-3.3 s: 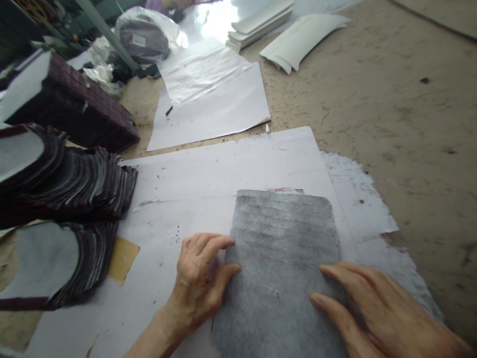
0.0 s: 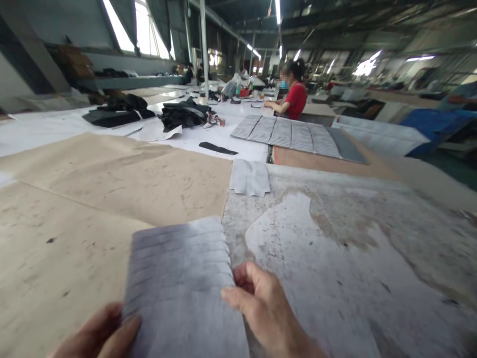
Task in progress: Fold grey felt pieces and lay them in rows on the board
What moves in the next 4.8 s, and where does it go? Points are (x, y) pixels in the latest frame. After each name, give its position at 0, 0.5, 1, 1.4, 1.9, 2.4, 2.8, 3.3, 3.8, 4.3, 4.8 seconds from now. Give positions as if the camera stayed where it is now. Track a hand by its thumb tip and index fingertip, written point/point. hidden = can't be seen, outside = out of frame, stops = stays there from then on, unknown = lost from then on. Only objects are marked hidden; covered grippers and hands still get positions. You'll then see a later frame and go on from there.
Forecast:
fanned row of grey felt pieces: (185, 303) (255, 212) (251, 201) (250, 206) (250, 206) (250, 205) (251, 204) (252, 207) (252, 205) (251, 202) (250, 199)
right hand: (228, 295)/(229, 294) (276, 199)/(277, 203) (271, 186)/(271, 189) (270, 192)/(271, 194) (271, 193)/(271, 195) (271, 196)/(272, 192) (270, 194)/(272, 192) (269, 194)/(273, 192) (269, 194)/(272, 193) (274, 195)/(271, 192) (262, 209)/(261, 199)

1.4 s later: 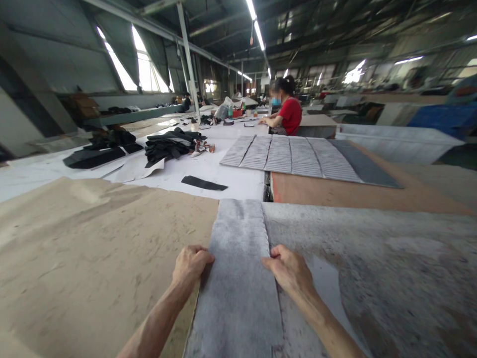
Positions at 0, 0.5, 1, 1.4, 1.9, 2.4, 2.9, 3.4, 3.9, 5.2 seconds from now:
left hand: (209, 250)/(205, 256) (210, 251)/(206, 259) (210, 259)/(210, 261) (210, 259)/(210, 261) (208, 259)/(205, 252) (260, 318)/(251, 271) (261, 318)/(250, 272) (186, 286)/(195, 272) unknown
right hand: (267, 259)/(269, 262) (269, 262)/(270, 264) (270, 263)/(272, 253) (268, 261)/(272, 253) (267, 261)/(272, 253) (266, 260)/(271, 256) (271, 276)/(268, 265) (252, 310)/(253, 280) (249, 313)/(249, 283) (260, 255)/(261, 248)

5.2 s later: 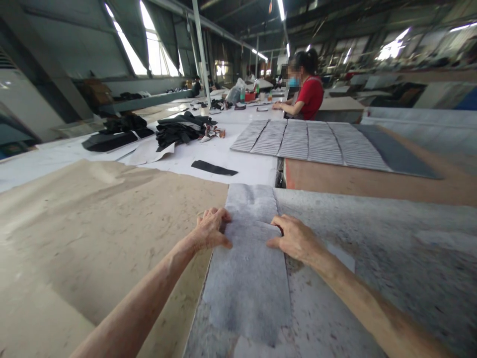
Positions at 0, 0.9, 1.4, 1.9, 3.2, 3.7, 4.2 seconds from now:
left hand: (230, 241)/(228, 222) (220, 236)/(215, 241) (219, 234)/(216, 238) (219, 234)/(215, 241) stops
right hand: (270, 239)/(272, 233) (271, 238)/(282, 243) (275, 241)/(285, 251) (275, 243)/(286, 252) (276, 243)/(284, 251) stops

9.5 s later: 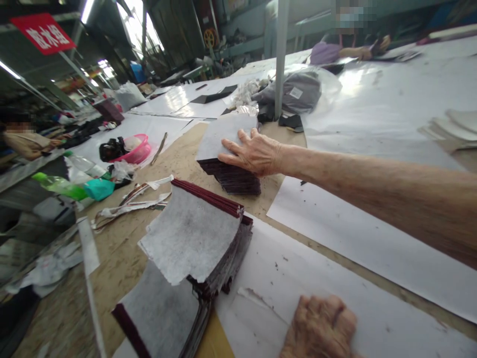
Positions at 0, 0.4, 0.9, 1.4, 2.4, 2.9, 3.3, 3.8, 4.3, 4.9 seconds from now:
stack of maroon pieces with grey felt backing: (227, 147) (224, 139) (329, 139) outside outside outside outside outside outside outside
right hand: (248, 170)/(218, 158) (244, 150)/(222, 136) (393, 171)/(343, 147) unknown

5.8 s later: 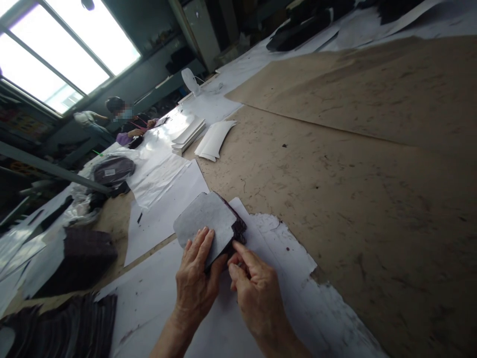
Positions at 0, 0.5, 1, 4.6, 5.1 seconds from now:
stack of maroon pieces with grey felt backing: (209, 230) (209, 230) (209, 231) (224, 213) hidden
left hand: (220, 255)/(213, 232) (218, 254)/(213, 231) (216, 256)/(213, 231) (216, 226)/(209, 223) unknown
right hand: (235, 264)/(229, 243) (243, 248)/(238, 235) (236, 259)/(227, 234) unknown

